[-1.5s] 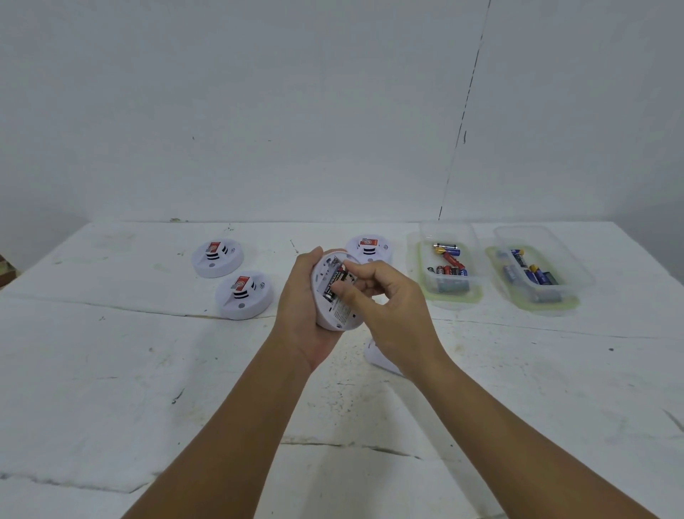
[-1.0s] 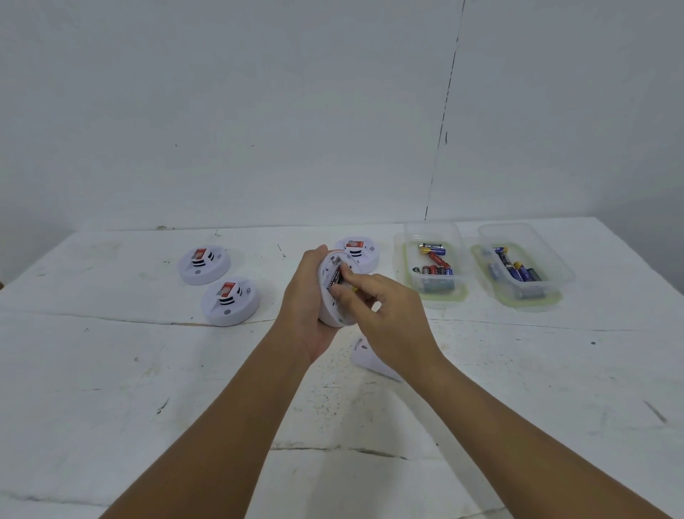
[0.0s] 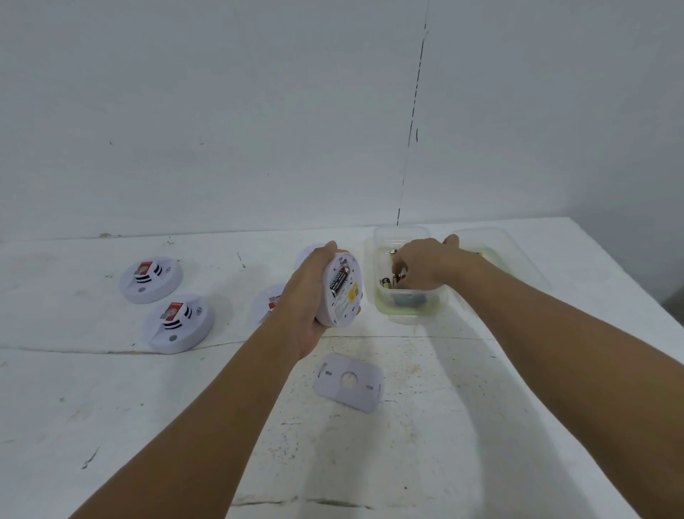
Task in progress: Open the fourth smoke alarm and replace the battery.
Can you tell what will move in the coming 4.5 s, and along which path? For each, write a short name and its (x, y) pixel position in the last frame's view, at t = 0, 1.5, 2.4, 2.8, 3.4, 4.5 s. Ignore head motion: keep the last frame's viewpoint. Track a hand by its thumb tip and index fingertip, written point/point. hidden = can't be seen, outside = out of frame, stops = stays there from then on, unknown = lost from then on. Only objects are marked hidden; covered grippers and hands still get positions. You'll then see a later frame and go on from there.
white round smoke alarm: (341, 289) (276, 333) (287, 327) (292, 318) (299, 307) (289, 309)
AA battery: (398, 277) (267, 333) (268, 322) (279, 314) (287, 306) (283, 298)
left hand: (335, 247)/(352, 256) (268, 282)/(310, 295) (276, 273)/(325, 278) (281, 265)/(323, 270) (290, 256)/(327, 261) (276, 262)/(315, 270)
right hand: (393, 280)/(397, 277) (261, 345)/(262, 310) (271, 335)/(278, 302) (277, 332)/(290, 299) (293, 320)/(296, 297) (283, 306)/(285, 291)

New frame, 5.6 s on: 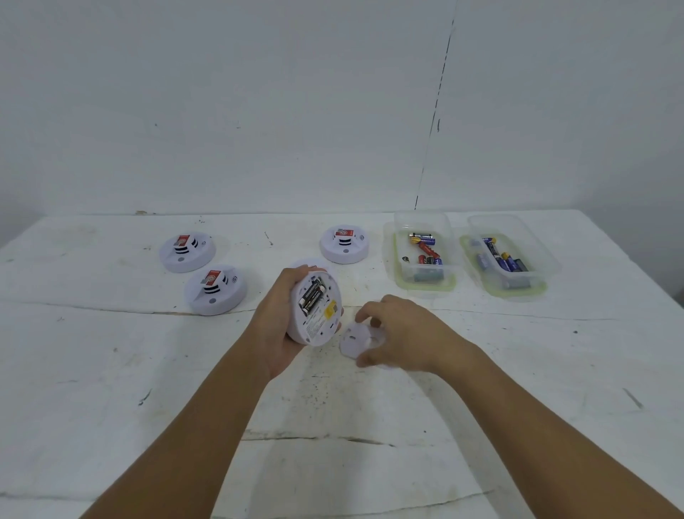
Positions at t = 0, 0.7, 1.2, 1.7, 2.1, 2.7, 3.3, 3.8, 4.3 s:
white round smoke alarm: (315, 307) (311, 300) (307, 297) (306, 299) (306, 295) (308, 297) (306, 300) (310, 289) (338, 307)
white mounting plate: (361, 341) (316, 303) (305, 299) (307, 299) (309, 294) (312, 296) (310, 301) hidden hidden
left hand: (308, 267)/(328, 271) (297, 259)/(333, 269) (292, 258)/(329, 267) (293, 259)/(330, 269) (294, 253)/(328, 264) (297, 254)/(325, 266) (295, 260)/(323, 270) (300, 251)/(325, 260) (310, 304)/(314, 293)
right hand: (354, 364)/(356, 317) (309, 321)/(312, 277) (301, 318)/(302, 276) (301, 317)/(304, 278) (305, 308)/(314, 265) (305, 314)/(322, 271) (301, 323)/(313, 273) (315, 280)/(312, 259) (358, 300)/(354, 279)

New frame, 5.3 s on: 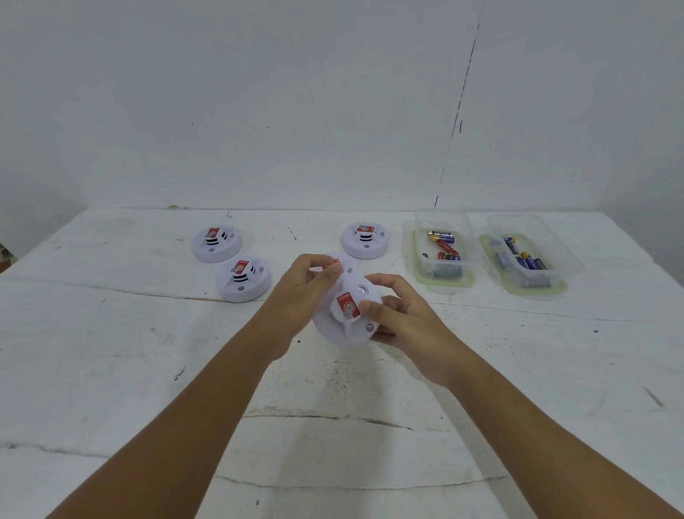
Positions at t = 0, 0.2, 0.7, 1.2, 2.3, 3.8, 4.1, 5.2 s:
white round smoke alarm: (347, 308) (362, 304) stops
left hand: (336, 261)/(337, 261) (333, 291)/(334, 290) (334, 301)/(340, 288) (332, 305)/(332, 284) stops
right hand: (361, 301)/(361, 280) (372, 302)/(382, 284) (366, 330)/(375, 275) (365, 329)/(373, 275) (368, 332)/(379, 277) stops

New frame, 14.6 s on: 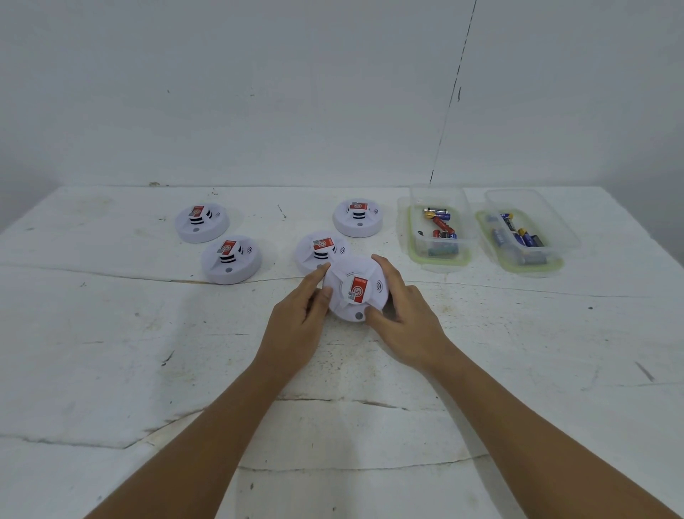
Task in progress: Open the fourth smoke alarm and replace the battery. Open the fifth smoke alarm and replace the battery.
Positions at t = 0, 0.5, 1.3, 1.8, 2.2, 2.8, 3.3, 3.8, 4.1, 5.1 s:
white round smoke alarm: (356, 287) (357, 288) (278, 205) (273, 215) stops
white round smoke alarm: (358, 216) (358, 216) (358, 216) (358, 216) (359, 224) (360, 219) (368, 273) (350, 269) (347, 267) (324, 253)
white mounting plate: hidden hidden hidden hidden hidden (348, 211) (372, 266) (362, 259) (362, 257) (387, 299)
left hand: (324, 286)/(326, 263) (325, 286)/(327, 264) (257, 193)/(261, 196) (252, 208)/(250, 222) (256, 197)/(247, 192) (295, 204)/(307, 215) (345, 221)/(375, 236) (345, 225)/(363, 226) (346, 226)/(365, 227) (315, 217)/(335, 216)
right hand: (362, 307)/(366, 256) (361, 307)/(365, 257) (304, 206)/(308, 192) (328, 205)/(330, 196) (340, 225)/(345, 202) (367, 173)/(344, 193) (391, 214)/(362, 268) (353, 250)/(368, 236) (350, 256)/(368, 241) (377, 319)/(395, 292)

